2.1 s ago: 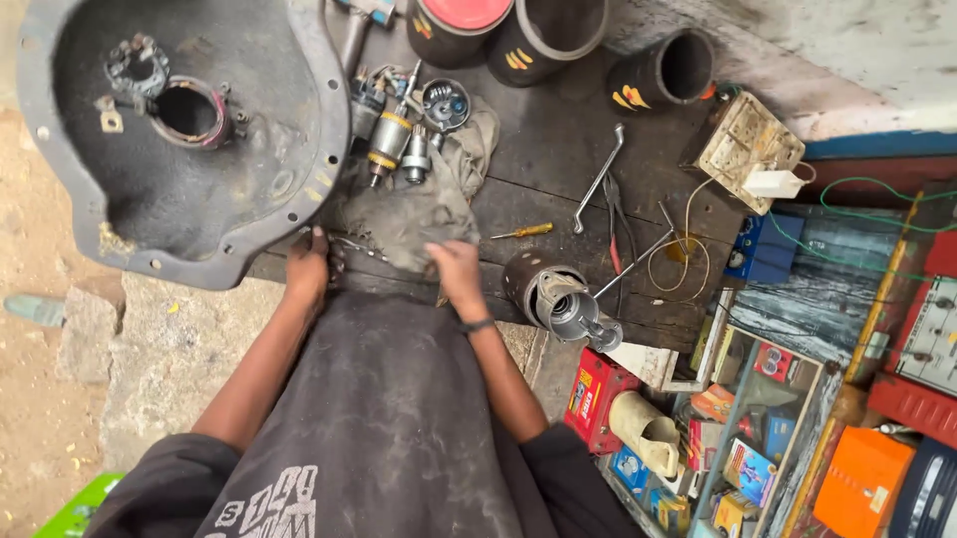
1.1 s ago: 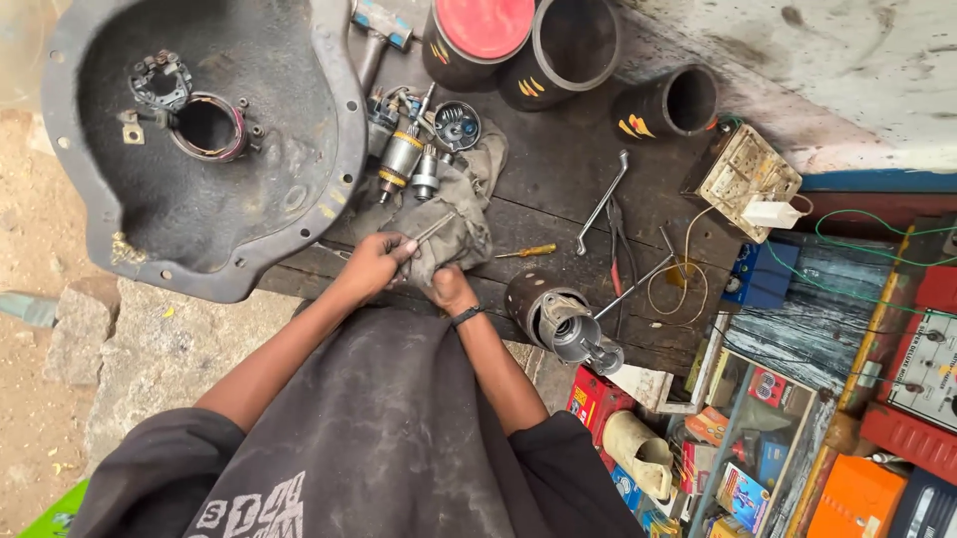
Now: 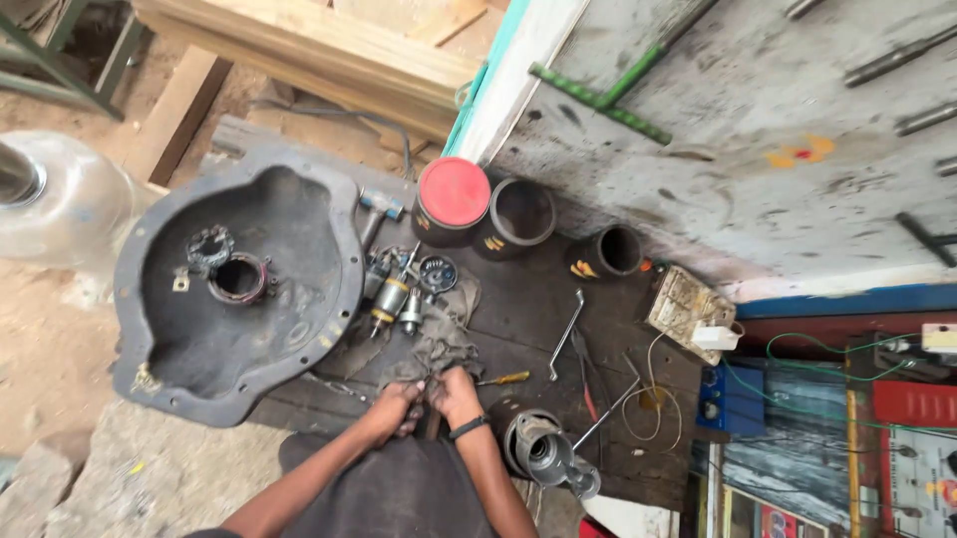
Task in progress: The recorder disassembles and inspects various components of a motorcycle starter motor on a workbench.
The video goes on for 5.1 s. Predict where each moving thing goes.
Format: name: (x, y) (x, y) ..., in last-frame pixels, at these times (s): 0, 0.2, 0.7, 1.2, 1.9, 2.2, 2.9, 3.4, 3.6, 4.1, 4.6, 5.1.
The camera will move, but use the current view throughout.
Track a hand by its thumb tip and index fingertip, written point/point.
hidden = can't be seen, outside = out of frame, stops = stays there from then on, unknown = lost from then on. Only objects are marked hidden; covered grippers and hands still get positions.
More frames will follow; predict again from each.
grey cloth rag: (441, 336) (438, 343) (430, 344) (442, 377) (440, 354) (423, 359) (421, 369) (456, 374) (472, 379) (459, 310) (450, 295) (445, 286)
cylindrical motor housing with brush holder: (238, 278) (238, 278) (238, 278) (238, 278) (238, 278) (238, 278) (226, 278) (283, 317) (376, 332) (439, 352) (432, 327) (456, 342)
long thin metal bolt: (423, 384) (419, 388) hidden hidden hidden hidden (410, 291) (410, 291) hidden hidden hidden hidden
left hand: (422, 383)/(416, 402) (417, 388)/(414, 407) (409, 405)/(403, 414) (350, 425)/(349, 430) (420, 314)/(403, 285) (354, 381)/(351, 369) (252, 290)/(207, 270) (250, 308)/(296, 279) (359, 327)/(394, 307) (450, 373)/(446, 325) (454, 333)/(423, 309) (464, 358)/(463, 320)
right hand: (434, 371)/(424, 357) (433, 369)/(421, 361) (439, 364)/(422, 365) (459, 369)/(449, 356) (406, 387)/(413, 374) (404, 389)/(408, 376) (432, 393)/(432, 381) (480, 399)/(479, 375) (496, 408)/(493, 369) (482, 352)/(458, 338) (462, 334)/(452, 319) (491, 321)/(452, 317)

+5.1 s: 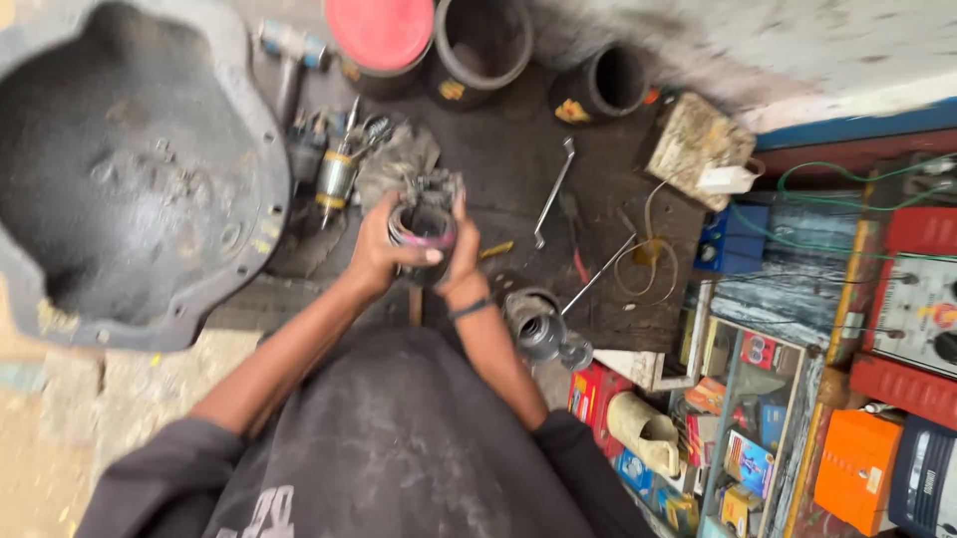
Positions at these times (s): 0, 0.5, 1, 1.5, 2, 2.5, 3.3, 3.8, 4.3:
grey cloth rag: (398, 158) (422, 164) (401, 174) (394, 203) (392, 173) (393, 181) (399, 221) (414, 215) (379, 216)
cylindrical motor housing with brush holder: (422, 233) (428, 232) (420, 235) (442, 233) (433, 210) (423, 207) (357, 203) (376, 203) (329, 160)
left hand: (432, 258)/(426, 204) (389, 193)/(427, 197) (370, 266)/(380, 242) (351, 221)/(383, 203) (389, 241)/(397, 221) (375, 260)/(388, 248) (328, 166)/(362, 175) (378, 170)/(383, 175) (297, 120)/(332, 134)
right hand: (463, 195)/(415, 198) (454, 224)/(455, 204) (462, 217)/(433, 201) (468, 237)/(448, 211) (408, 212)/(415, 200) (399, 217)/(413, 196) (358, 277)/(370, 261) (359, 287)/(355, 239) (368, 293)/(377, 276)

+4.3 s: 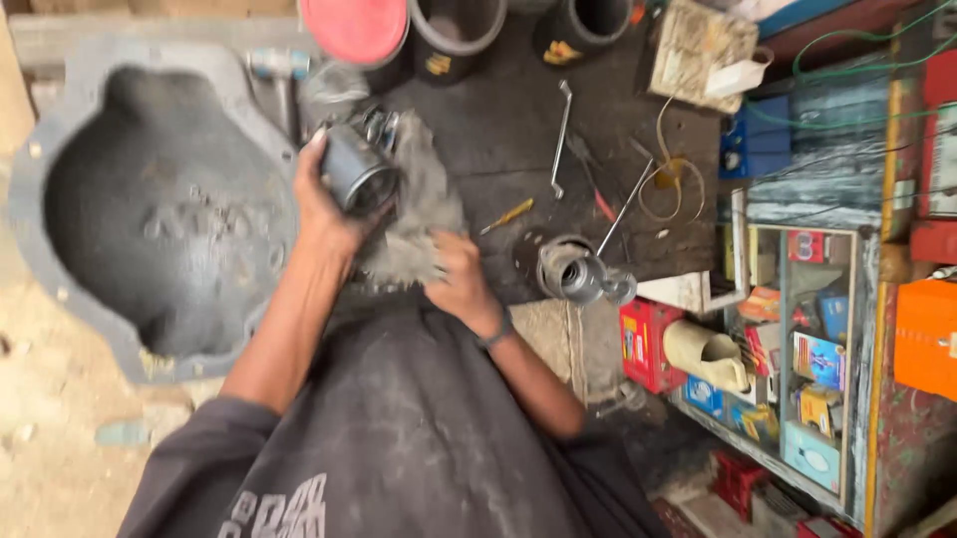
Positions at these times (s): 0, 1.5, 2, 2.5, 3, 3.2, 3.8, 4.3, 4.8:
grey cloth rag: (416, 209) (403, 243) (414, 230) (402, 229) (413, 241) (423, 239) (466, 201) (446, 150) (461, 207)
cylindrical motor housing with brush holder: (356, 169) (405, 185) (403, 168) (389, 177) (420, 192) (417, 192) (419, 185) (421, 182) (410, 158)
left hand: (317, 139)/(352, 143) (388, 157)/(411, 163) (379, 141)/(411, 144) (372, 142)/(390, 147) (409, 165)/(390, 170) (405, 169)/(400, 159) (420, 163)/(404, 141) (391, 179)/(418, 159) (372, 144)/(398, 118)
right hand: (425, 284)/(429, 266) (394, 265)/(391, 249) (389, 303)/(385, 299) (372, 300)/(384, 306) (438, 286)/(421, 241) (423, 294)/(395, 235) (400, 296)/(399, 202) (452, 259)/(426, 194) (502, 263)/(496, 255)

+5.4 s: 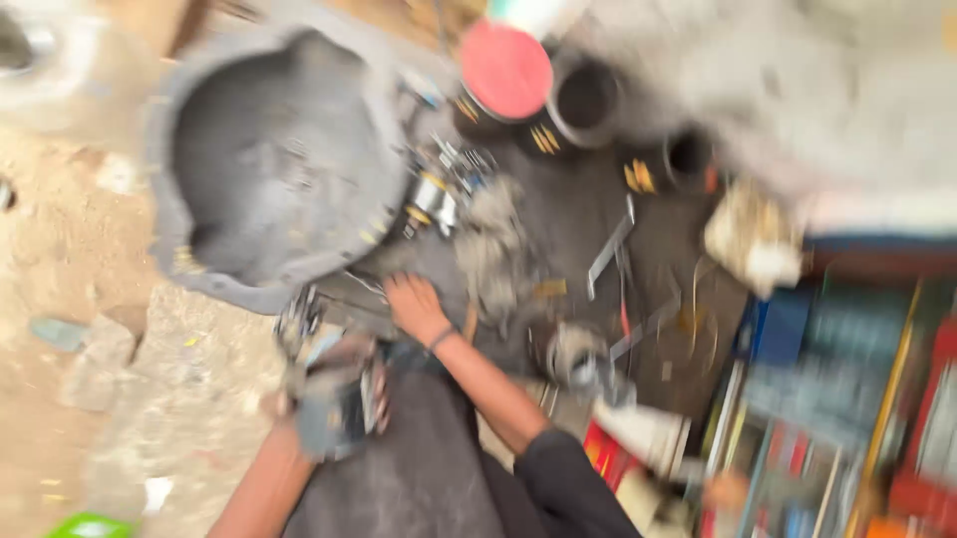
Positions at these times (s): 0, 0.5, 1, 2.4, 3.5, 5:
cylindrical motor housing with brush holder: (336, 409) (418, 435) (475, 452) (476, 322) (473, 295) (501, 320)
grimy white toothbrush: (368, 285) (473, 357) (588, 437) (519, 451) (490, 401) (510, 388)
right hand: (393, 296)/(391, 277) (556, 456)/(563, 446) (580, 461)/(588, 442) (524, 434)/(500, 400) (488, 430)/(481, 383) (513, 434)/(516, 373)

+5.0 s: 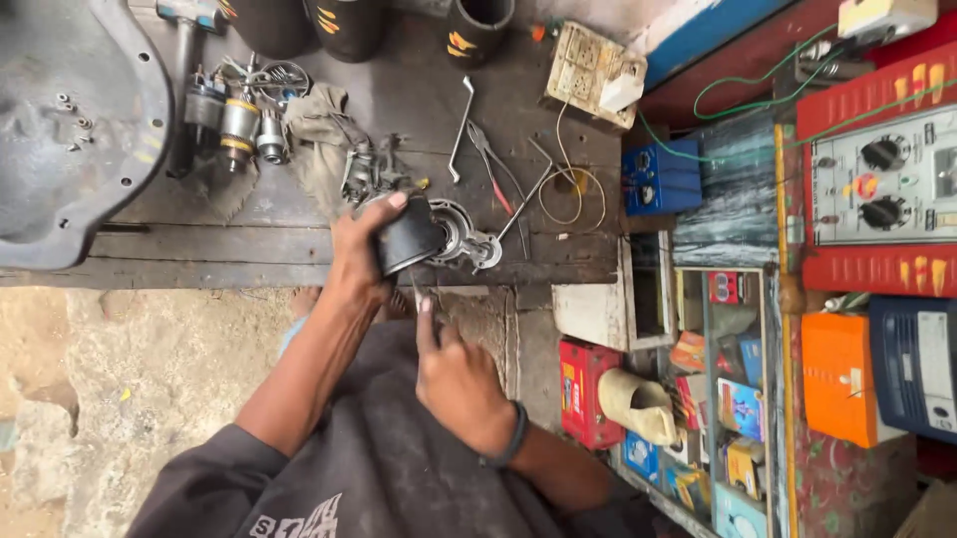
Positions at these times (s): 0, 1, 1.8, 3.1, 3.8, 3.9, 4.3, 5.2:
cylindrical motor housing with brush holder: (405, 233) (397, 227) (420, 242) (386, 235) (349, 206) (357, 215) (302, 168) (347, 199)
grimy white toothbrush: (417, 296) hidden hidden (444, 289) (431, 225) (422, 209) (401, 227) (387, 180)
left hand: (398, 198)/(401, 189) (391, 194)/(376, 193) (421, 210)/(383, 198) (428, 250)/(358, 183) (380, 255)/(301, 150) (376, 270)/(312, 155) (339, 237)/(237, 88) (307, 245)/(421, 86)
right hand: (430, 353)/(427, 290) (425, 285)/(421, 268) (433, 300)/(428, 281) (437, 328)/(438, 278) (456, 295)/(448, 254) (453, 282)/(436, 229) (437, 294)/(420, 239) (448, 208)/(395, 166)

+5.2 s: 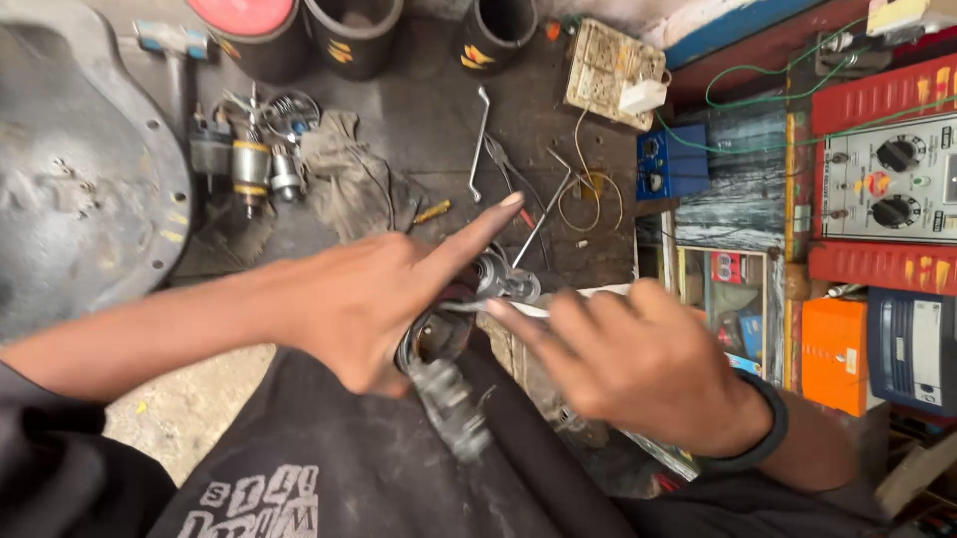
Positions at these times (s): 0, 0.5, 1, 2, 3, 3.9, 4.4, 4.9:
cylindrical motor housing with brush holder: (440, 326) (442, 351) (480, 327) (447, 293) hidden (432, 292) (399, 277) (410, 361)
grimy white toothbrush: (486, 306) (495, 319) (507, 303) (529, 270) hidden (426, 371) (420, 379) (509, 385)
left hand: (399, 376)/(508, 190) (391, 364)/(517, 214) (449, 321)/(567, 287) (402, 272)/(568, 146) (453, 290)/(504, 314) (413, 327)/(438, 304) (382, 318)/(449, 249) (391, 418)/(476, 234)
right hand: (555, 332)/(496, 294) (550, 352)/(524, 307) (576, 374)/(569, 339) (558, 336)/(574, 335) (456, 366)/(457, 360) (445, 419)/(473, 423) (469, 462)/(476, 452) (592, 411)/(576, 375)

